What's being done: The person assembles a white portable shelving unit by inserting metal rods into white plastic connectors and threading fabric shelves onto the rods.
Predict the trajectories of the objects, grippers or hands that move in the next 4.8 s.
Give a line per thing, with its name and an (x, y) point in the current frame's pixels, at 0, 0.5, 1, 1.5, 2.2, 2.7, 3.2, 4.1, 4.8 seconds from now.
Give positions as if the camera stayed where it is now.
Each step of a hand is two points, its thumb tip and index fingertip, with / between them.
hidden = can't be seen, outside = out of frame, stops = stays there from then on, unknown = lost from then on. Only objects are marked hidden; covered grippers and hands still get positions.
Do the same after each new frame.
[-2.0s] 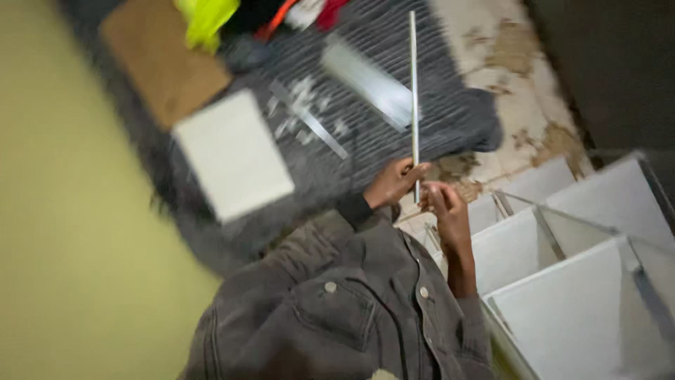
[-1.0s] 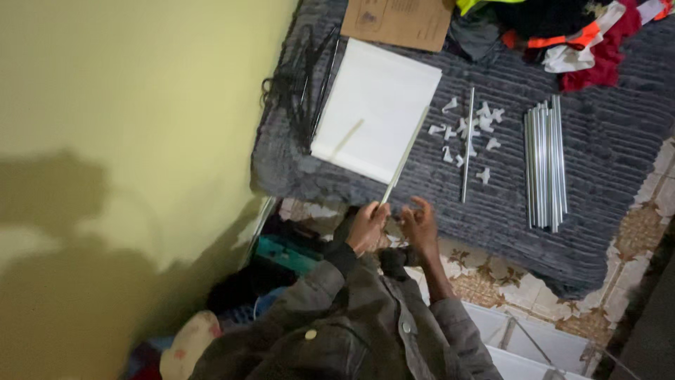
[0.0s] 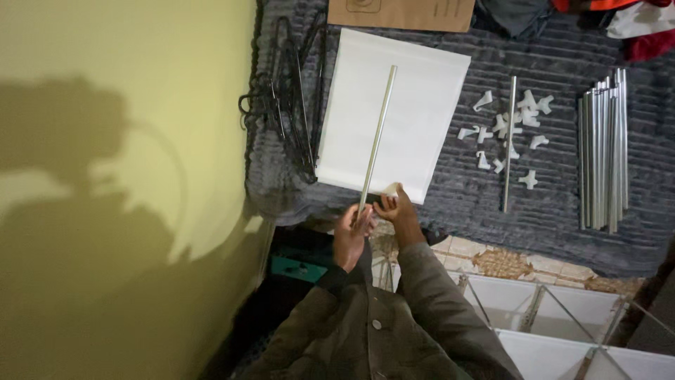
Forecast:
silver metal rod: (377, 141) (367, 153) (425, 158) (643, 310) outside outside outside outside outside
white fabric shelf sheet: (392, 114) (389, 120) (390, 170) (424, 241) outside outside outside outside outside
left hand: (367, 212)/(373, 211) (357, 214)/(361, 214) (384, 250)/(388, 225) (499, 353)/(499, 319) outside outside outside outside outside
right hand: (401, 185)/(392, 195) (396, 199)/(391, 196) (407, 226)/(398, 231) (492, 303)/(465, 280) outside outside outside outside outside

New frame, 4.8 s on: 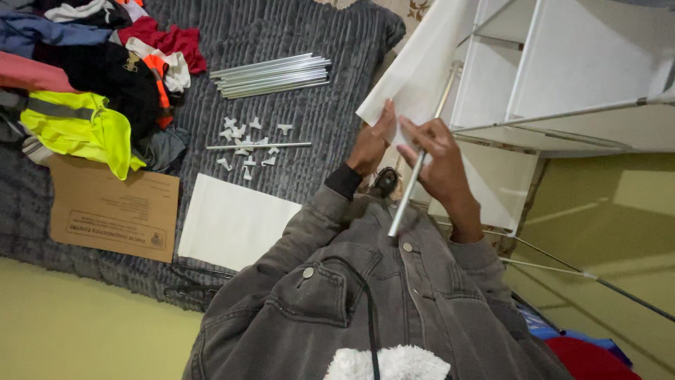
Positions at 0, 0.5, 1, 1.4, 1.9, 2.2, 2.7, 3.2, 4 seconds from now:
silver metal rod: (426, 148) (481, 133) (505, 136) (521, 142) (529, 121) (499, 109) (503, 96) (498, 86) (500, 120)
white fabric shelf sheet: (417, 79) (433, 73) (462, 82) (504, 102) (489, 100) (507, 97) (542, 60) (534, 49) (519, 79)
left hand: (386, 112)/(393, 100) (383, 94)/(406, 91) (433, 111)/(435, 103) (460, 103)/(466, 96) (447, 89)/(450, 93) (456, 97)/(460, 103) (493, 99)/(504, 79) (488, 89)/(496, 60) (491, 114)/(508, 89)
right hand: (397, 154)/(400, 123) (458, 127)/(469, 104) (494, 111)/(496, 100) (518, 121)/(524, 106) (514, 118)/(509, 106) (472, 123)/(480, 110) (474, 112)/(483, 111) (468, 109)/(480, 107) (467, 120)/(474, 128)

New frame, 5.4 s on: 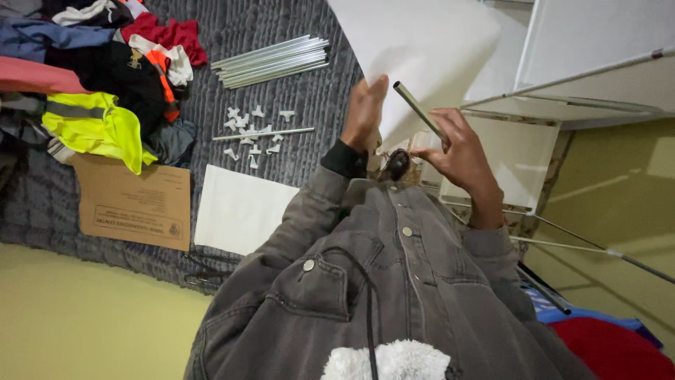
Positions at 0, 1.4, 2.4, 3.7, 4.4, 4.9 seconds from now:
silver metal rod: (432, 125) (464, 97) (423, 79) (504, 133) (532, 135) (534, 135)
white fabric shelf sheet: (413, 53) (426, 67) (375, 72) (335, 67) (333, 59) (345, 52)
left hand: (383, 76)/(392, 77) (407, 79)/(428, 83) (423, 104)/(419, 80) (337, 64)/(341, 56) (353, 55)/(352, 45) (363, 45)/(366, 39)
right hand: (410, 155)/(421, 119) (432, 111)/(453, 100) (402, 88)/(410, 85) (485, 131)/(490, 118) (501, 134)/(505, 118) (507, 129)/(510, 117)

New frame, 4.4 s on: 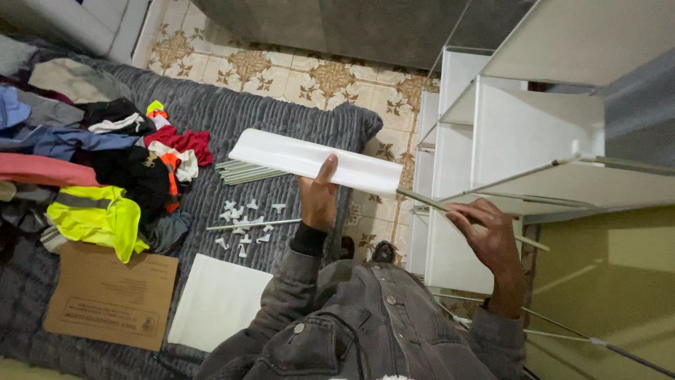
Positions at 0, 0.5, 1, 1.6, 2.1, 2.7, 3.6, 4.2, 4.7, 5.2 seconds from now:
silver metal rod: (472, 218) (474, 218) (476, 218) (477, 222) (471, 220) (476, 218) (479, 218) (474, 220) (484, 227) (488, 233)
white fabric shelf sheet: (316, 161) (326, 157) (348, 148) (333, 150) (331, 152) (328, 156) (333, 158) (336, 158) (336, 154) (363, 164)
left hand: (332, 159)/(331, 153) (338, 153)/(341, 149) (363, 147)/(366, 147) (343, 145)/(345, 140) (340, 149)/(343, 146) (343, 150)/(350, 152) (342, 153)/(350, 151) (346, 152)/(352, 150) (355, 152)/(358, 150) (386, 165)/(388, 169)
right hand: (449, 217)/(451, 206) (453, 214)/(455, 204) (455, 213)/(459, 204) (458, 214)/(461, 205) (450, 217)/(453, 207) (455, 214)/(459, 200) (459, 213)/(466, 200) (455, 219)/(459, 204) (457, 222)/(461, 207) (444, 218)/(449, 203)

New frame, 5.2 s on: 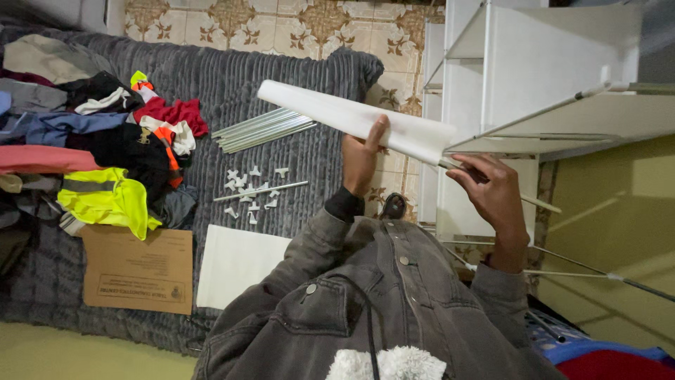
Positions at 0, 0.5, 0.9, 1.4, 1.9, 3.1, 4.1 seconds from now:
silver metal rod: (498, 186) (494, 184) (480, 166) (459, 142) (397, 135) (395, 137) (453, 127)
white fabric shelf sheet: (356, 121) (378, 126) (367, 117) (322, 112) (347, 120) (404, 140) (457, 133)
left hand: (382, 120)/(386, 124) (403, 131)/(407, 128) (387, 122)/(393, 123) (344, 110)/(352, 112) (377, 127)/(383, 128) (387, 135)/(393, 132) (356, 101)/(347, 85)
right hand: (449, 174)/(454, 156) (452, 162)/(461, 146) (457, 152)/(462, 138) (522, 144)/(531, 138) (476, 148)/(479, 140) (491, 155)/(477, 159) (559, 147)/(552, 156)

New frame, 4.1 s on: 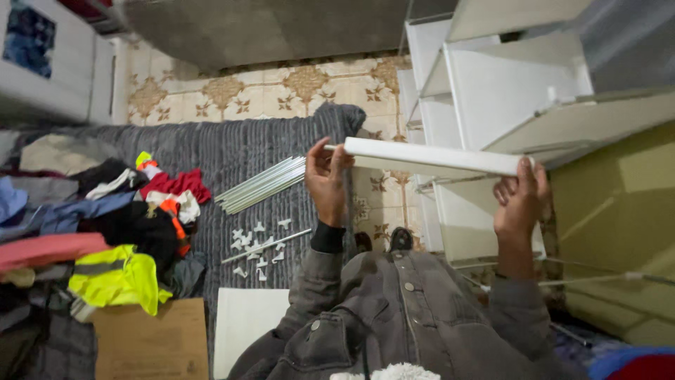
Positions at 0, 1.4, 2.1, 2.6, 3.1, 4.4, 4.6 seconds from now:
silver metal rod: (430, 158) (421, 86) outside outside outside outside outside
white fabric shelf sheet: (435, 163) (420, 94) (517, 3) outside outside outside outside
left hand: (339, 150)/(330, 138) (330, 95)/(330, 90) outside outside outside outside outside
right hand: (528, 160)/(525, 169) (483, 80)/(496, 74) (615, 11)/(610, 15) outside/(626, 11) (634, 27)/(624, 43) (616, 21)/(619, 34) (608, 14)/(616, 24)

